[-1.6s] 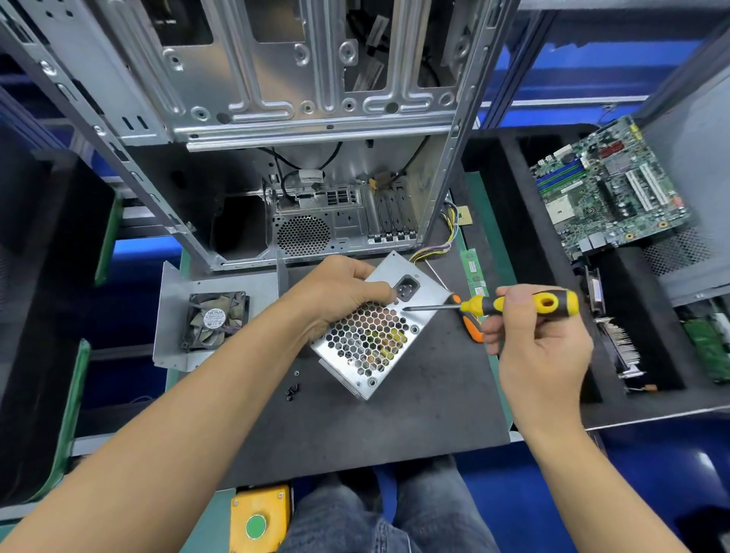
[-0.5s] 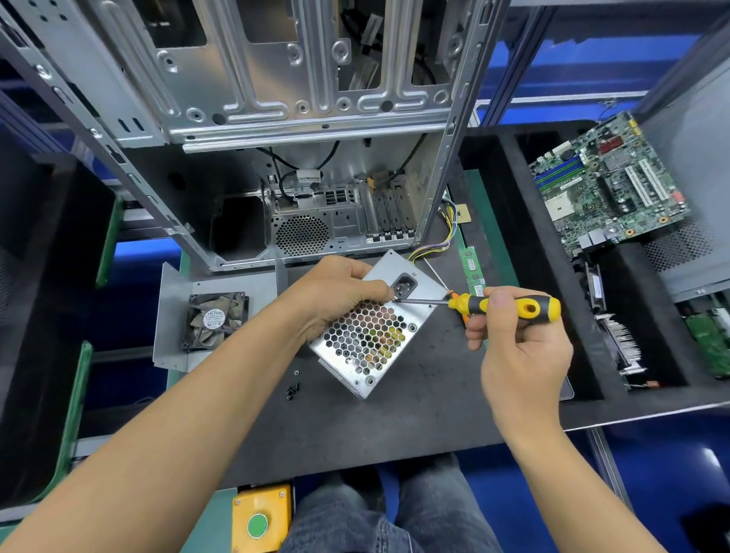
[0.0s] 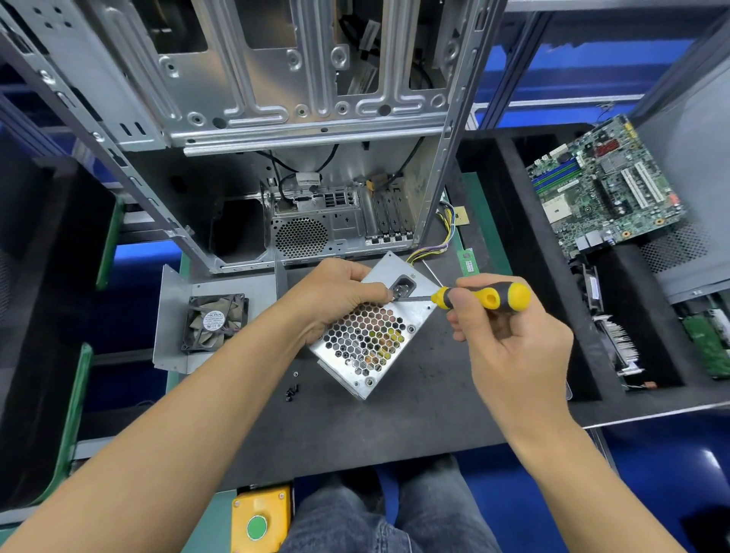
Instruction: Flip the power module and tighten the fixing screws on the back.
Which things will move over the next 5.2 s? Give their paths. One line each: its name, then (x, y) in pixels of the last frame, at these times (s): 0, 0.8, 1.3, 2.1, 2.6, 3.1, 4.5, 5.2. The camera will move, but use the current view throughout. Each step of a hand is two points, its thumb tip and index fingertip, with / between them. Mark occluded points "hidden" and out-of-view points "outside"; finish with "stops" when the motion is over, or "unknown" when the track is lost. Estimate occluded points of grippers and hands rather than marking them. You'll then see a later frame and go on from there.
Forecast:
yellow and black screwdriver: (465, 298) (418, 241) (408, 262) (404, 259) (406, 260) (410, 255) (409, 262) (412, 263)
left hand: (388, 302)/(389, 293) (385, 307)/(391, 293) (387, 306)/(391, 293) (387, 304)/(392, 294) (386, 303)/(388, 292) (388, 302)/(388, 293) (386, 278)/(393, 289) (384, 273)/(396, 291)
right hand: (462, 283)/(459, 284) (390, 257)/(410, 224) (385, 243)/(412, 230) (404, 229)/(400, 234) (386, 234)/(401, 229) (410, 241)/(414, 237) (394, 239)/(416, 240) (396, 226)/(442, 235)

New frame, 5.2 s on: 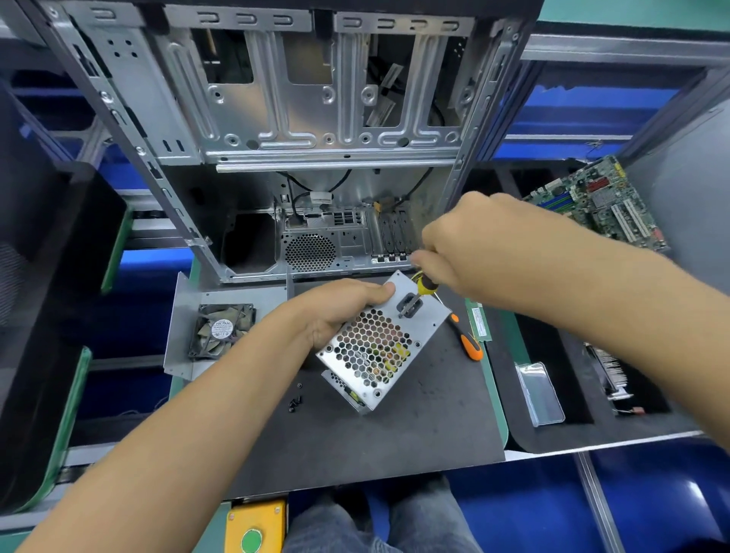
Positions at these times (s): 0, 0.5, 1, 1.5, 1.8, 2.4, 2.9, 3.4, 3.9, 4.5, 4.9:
yellow and black screwdriver: (427, 283) (427, 273) (419, 280) (414, 284) (423, 274) (482, 235) (480, 314) (463, 329) (462, 302) (481, 287) (436, 283)
black cooling fan: (222, 330) (222, 330) (222, 330) (222, 330) (222, 330) (222, 330) (222, 330) (222, 330) (246, 332) (262, 301) (369, 325)
left hand: (393, 291)/(402, 309) (394, 290)/(403, 308) (394, 290)/(403, 308) (391, 288)/(401, 305) (392, 289)/(401, 307) (400, 319)/(411, 315) (390, 387)/(411, 380) (400, 394)/(406, 367) (238, 348)/(244, 280) (292, 327)/(266, 251) (397, 351)/(373, 317)
right hand: (414, 248)/(456, 258) (421, 279)/(415, 262) (415, 259)/(411, 269) (405, 255)/(418, 256) (415, 282)/(418, 254) (491, 238)/(485, 241) (494, 319)/(485, 331) (460, 354)/(460, 339) (445, 306)/(454, 329) (445, 282)/(442, 318) (395, 323)/(403, 307)

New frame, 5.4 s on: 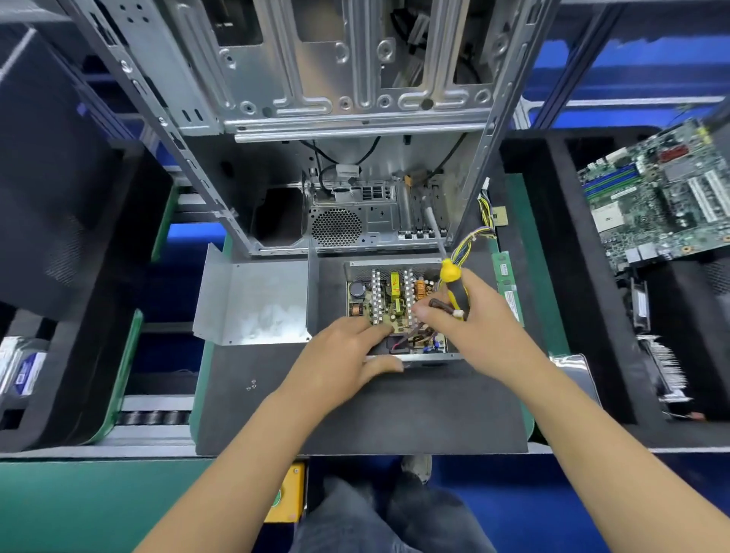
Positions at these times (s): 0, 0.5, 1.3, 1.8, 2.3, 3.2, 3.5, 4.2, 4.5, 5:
yellow and black screwdriver: (453, 279) (494, 295) (488, 312) (518, 303) (464, 349) (454, 359) stops
left hand: (405, 360)/(387, 324) (402, 363)/(391, 327) (415, 369)/(395, 343) (418, 366)/(401, 338) (413, 367)/(399, 340) (412, 366)/(400, 338) (410, 367)/(400, 339) (409, 368)/(399, 340) (409, 367)/(399, 339) (407, 374)/(401, 331)
right hand: (417, 305)/(430, 299) (460, 327)/(469, 324) (458, 333)/(469, 333) (473, 324)/(484, 323) (476, 330)/(487, 334) (454, 336)/(449, 330) (446, 342)/(441, 335) (440, 341)/(437, 331) stops

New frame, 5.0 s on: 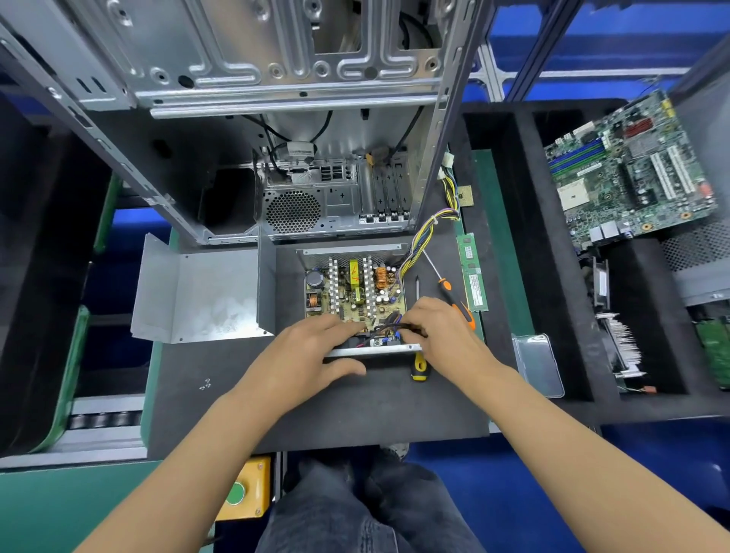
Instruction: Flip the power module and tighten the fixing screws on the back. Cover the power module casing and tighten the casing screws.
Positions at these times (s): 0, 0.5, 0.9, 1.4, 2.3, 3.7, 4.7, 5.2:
black cooling fan: (355, 341) (335, 340) (335, 340) (335, 340) (335, 340) (334, 340) (338, 296) (337, 294)
bunch of small black screws: hidden hidden (253, 380) (246, 383) (235, 389) hidden hidden hidden
left hand: (365, 367)/(360, 322) (323, 368)/(316, 321) (182, 390)/(186, 384) (221, 387)/(220, 381) (248, 356)/(260, 366) (255, 351)/(262, 355) (315, 274)/(323, 305) (240, 260)/(271, 275)
right hand: (403, 330)/(399, 322) (350, 356)/(355, 322) (297, 376)/(305, 368) (276, 368)/(269, 353) (289, 391)/(272, 367) (348, 376)/(349, 327) (340, 268)/(345, 279) (344, 252)/(343, 264)

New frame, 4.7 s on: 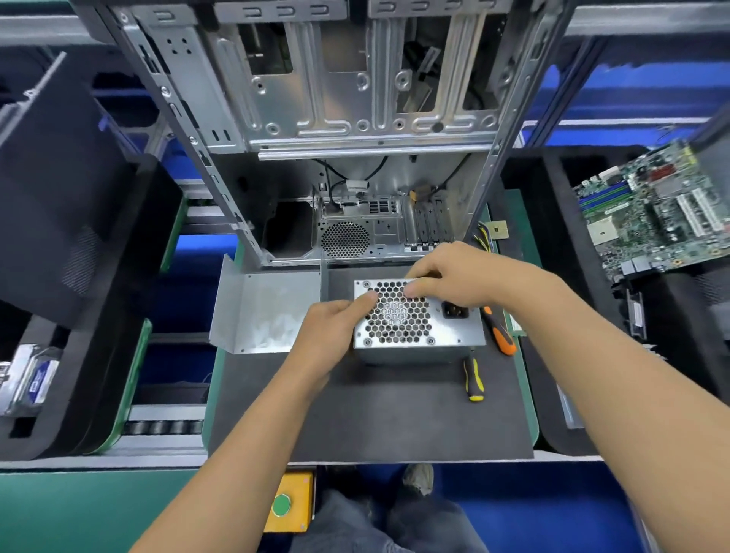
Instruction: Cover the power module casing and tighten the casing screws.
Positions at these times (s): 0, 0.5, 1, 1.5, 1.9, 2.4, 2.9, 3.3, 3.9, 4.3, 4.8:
metal power supply module: (417, 319) (416, 315) (419, 315) (421, 315) (421, 315) (421, 314) (421, 315) (422, 315) (385, 291) (388, 316) (388, 319)
black cooling fan: (395, 312) (392, 311) (394, 312) (394, 314) (395, 314) (394, 312) (395, 312) (395, 311) (377, 310) (381, 356) (380, 356)
left hand: (378, 291)/(381, 320) (310, 278)/(333, 292) (385, 296)/(388, 310) (379, 285)/(372, 320) (370, 284)/(369, 322) (373, 280)/(355, 319) (368, 281)/(380, 309) (376, 285)/(389, 308) (367, 326)/(356, 323) (378, 371)/(356, 343) (377, 377)/(362, 345)
right hand: (399, 286)/(402, 297) (402, 273)/(399, 284) (405, 277)/(399, 284) (386, 276)/(397, 294) (368, 271)/(405, 291) (367, 267)/(403, 289) (380, 258)/(428, 276) (382, 261)/(428, 282) (394, 328)/(391, 302) (404, 378)/(396, 338) (401, 337)/(393, 340)

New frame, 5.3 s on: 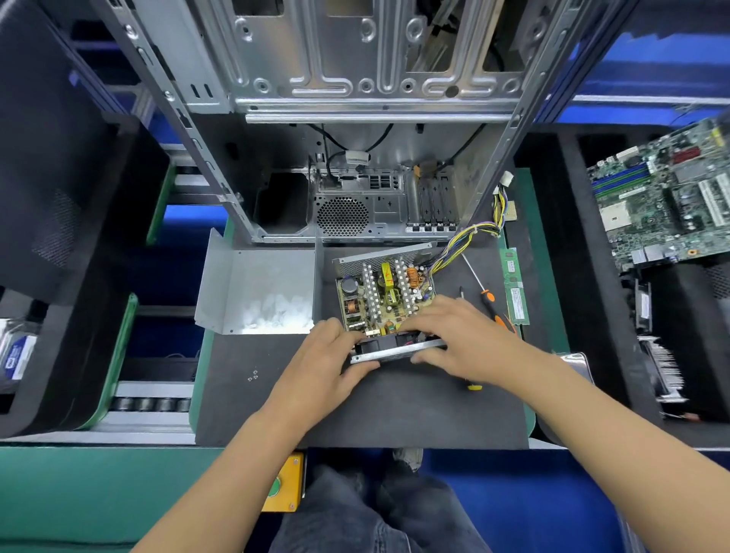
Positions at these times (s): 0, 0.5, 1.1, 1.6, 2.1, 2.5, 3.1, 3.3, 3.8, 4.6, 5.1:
metal power supply module: (388, 303) (414, 322) stops
black cooling fan: (380, 343) (390, 321) stops
left hand: (372, 364)/(359, 336) (378, 298)/(381, 314) (386, 309)/(383, 320) (389, 307)/(382, 326) (315, 238)/(342, 249) (380, 211)/(382, 245) (346, 201)/(356, 224) (361, 286)/(355, 287) (380, 307)/(371, 296) (379, 308)/(372, 292) (379, 306)/(382, 296)
right hand: (406, 366)/(395, 328) (407, 294)/(401, 294) (389, 224)/(381, 248) (324, 231)/(358, 297) (358, 218)/(360, 282) (374, 197)/(352, 267) (369, 234)/(368, 273) (369, 254)/(368, 290) (377, 255)/(369, 270) (430, 233)/(419, 244) (439, 261)/(435, 256)

